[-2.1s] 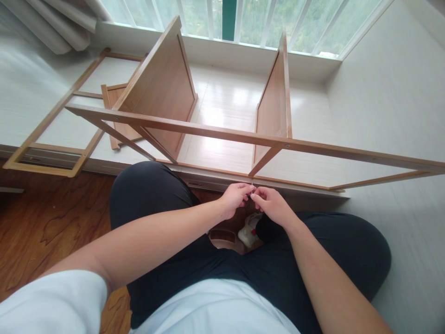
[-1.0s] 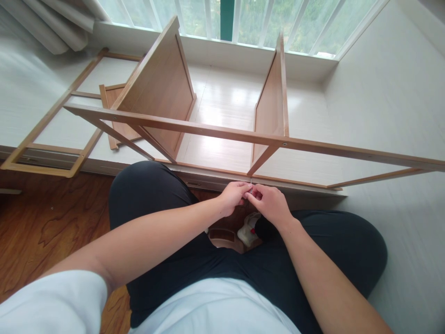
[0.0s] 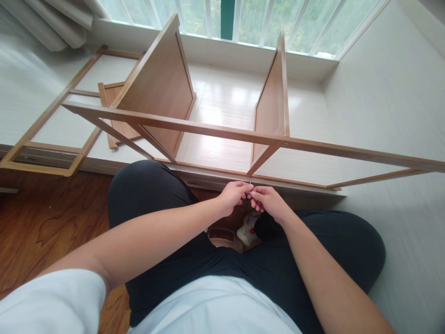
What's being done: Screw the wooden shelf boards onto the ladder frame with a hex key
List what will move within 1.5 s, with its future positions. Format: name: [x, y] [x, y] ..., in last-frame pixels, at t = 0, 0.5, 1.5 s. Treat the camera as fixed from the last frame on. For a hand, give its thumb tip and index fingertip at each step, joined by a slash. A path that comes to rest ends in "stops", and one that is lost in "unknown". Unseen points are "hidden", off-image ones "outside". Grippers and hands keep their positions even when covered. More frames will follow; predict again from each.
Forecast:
left hand: [256, 187]/[252, 190] [255, 188]/[252, 192] [259, 194]/[256, 201]

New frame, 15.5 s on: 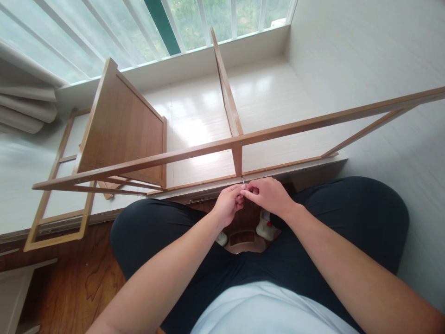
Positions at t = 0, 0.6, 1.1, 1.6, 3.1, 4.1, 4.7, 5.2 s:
left hand: [248, 186]/[247, 190] [249, 186]/[248, 189] [248, 185]/[248, 189] [247, 186]/[247, 189] [248, 187]/[248, 190] [248, 191]/[244, 195] [247, 189]/[241, 197] [247, 190]/[240, 198]
right hand: [243, 192]/[249, 195] [244, 193]/[249, 194] [245, 192]/[250, 193] [244, 192]/[249, 194] [249, 191]/[250, 198] [247, 195]/[250, 202] stops

